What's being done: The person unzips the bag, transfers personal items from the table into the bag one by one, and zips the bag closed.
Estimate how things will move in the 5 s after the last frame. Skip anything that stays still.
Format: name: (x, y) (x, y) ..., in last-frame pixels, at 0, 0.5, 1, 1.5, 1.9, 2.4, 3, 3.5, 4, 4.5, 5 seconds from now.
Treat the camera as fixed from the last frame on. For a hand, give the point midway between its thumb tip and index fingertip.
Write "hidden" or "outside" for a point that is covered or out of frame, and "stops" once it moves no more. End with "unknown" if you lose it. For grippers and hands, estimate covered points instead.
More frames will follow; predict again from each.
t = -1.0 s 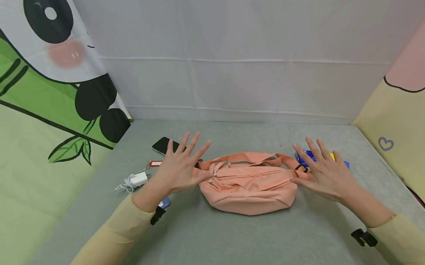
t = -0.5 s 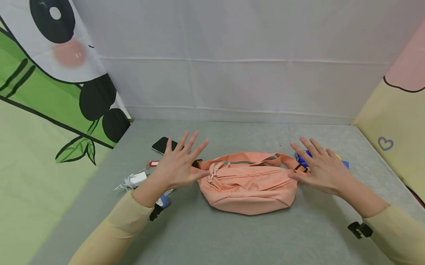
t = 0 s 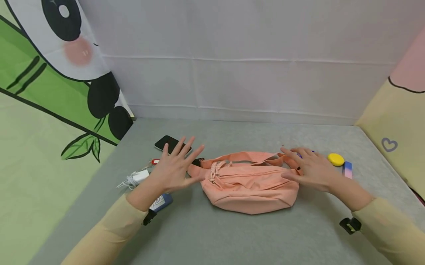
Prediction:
pink waist bag: (250, 185) (250, 185) (250, 185) (250, 184) (249, 182) (248, 181) (251, 175) (252, 171) (245, 174) (244, 176) (242, 178)
left hand: (198, 161) (186, 170) (179, 173) (176, 173) (177, 171) (182, 167) (196, 174) (202, 184) (198, 183) (195, 184) (202, 179)
right hand: (275, 161) (266, 166) (263, 170) (262, 171) (262, 165) (260, 152) (254, 140) (245, 135) (232, 139) (231, 140) (232, 153)

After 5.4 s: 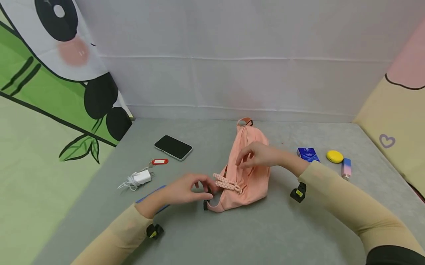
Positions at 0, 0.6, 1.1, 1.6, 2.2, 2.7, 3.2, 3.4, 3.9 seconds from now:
pink waist bag: (246, 172) (246, 172) (247, 172) (248, 170) (250, 171) (249, 171) (252, 172) (252, 171) (255, 167)
left hand: (209, 193) (216, 199) (215, 199) (217, 194) (221, 193) (221, 194) (223, 195) (223, 196) (227, 195)
right hand: (232, 166) (234, 171) (238, 173) (236, 172) (232, 181) (233, 174) (238, 154) (239, 147) (242, 130)

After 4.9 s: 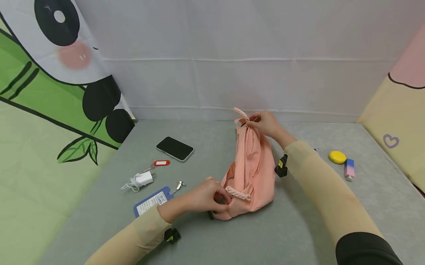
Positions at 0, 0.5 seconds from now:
left hand: (224, 205) (219, 177)

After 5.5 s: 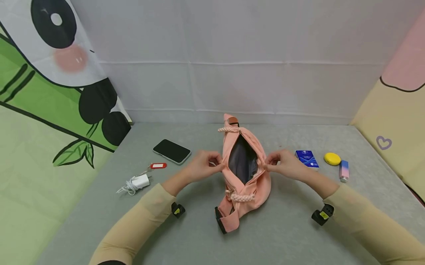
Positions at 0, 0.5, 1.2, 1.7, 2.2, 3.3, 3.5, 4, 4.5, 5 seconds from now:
blue tissue pack: (307, 159) (307, 159) (307, 159) (307, 159) (307, 159) (307, 159) (307, 159) (308, 159) (308, 158) (303, 151)
left hand: (217, 167) (219, 166) (224, 159) (218, 153) (224, 154) (223, 154) stops
right hand: (258, 168) (254, 166) (255, 167) (261, 169) (254, 170) (295, 152) (295, 153) (295, 156) (295, 155) (293, 146)

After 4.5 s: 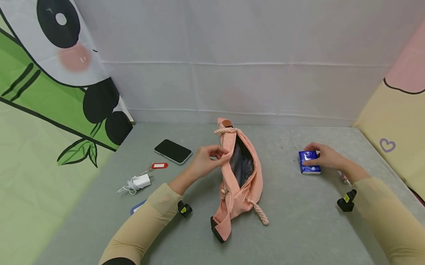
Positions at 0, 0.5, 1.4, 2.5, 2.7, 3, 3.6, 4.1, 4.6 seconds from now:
blue tissue pack: (309, 162) (305, 155) (269, 144) (245, 160) (244, 162) (244, 163) (243, 167) (246, 162) (246, 162)
right hand: (296, 157) (294, 148) (260, 137) (235, 154) (234, 154) (237, 155) (233, 157) (258, 149) (299, 156)

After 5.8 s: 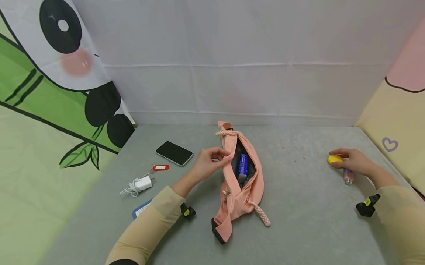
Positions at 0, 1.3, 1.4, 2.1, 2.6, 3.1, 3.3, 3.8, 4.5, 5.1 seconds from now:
round yellow case: (335, 160) (334, 152) (332, 147) (298, 141) (272, 146) (255, 150) (251, 155) (241, 159) (234, 166) (238, 168)
right hand: (322, 159) (318, 153) (316, 147) (289, 141) (264, 144) (247, 150) (243, 155) (233, 157) (227, 164) (255, 158)

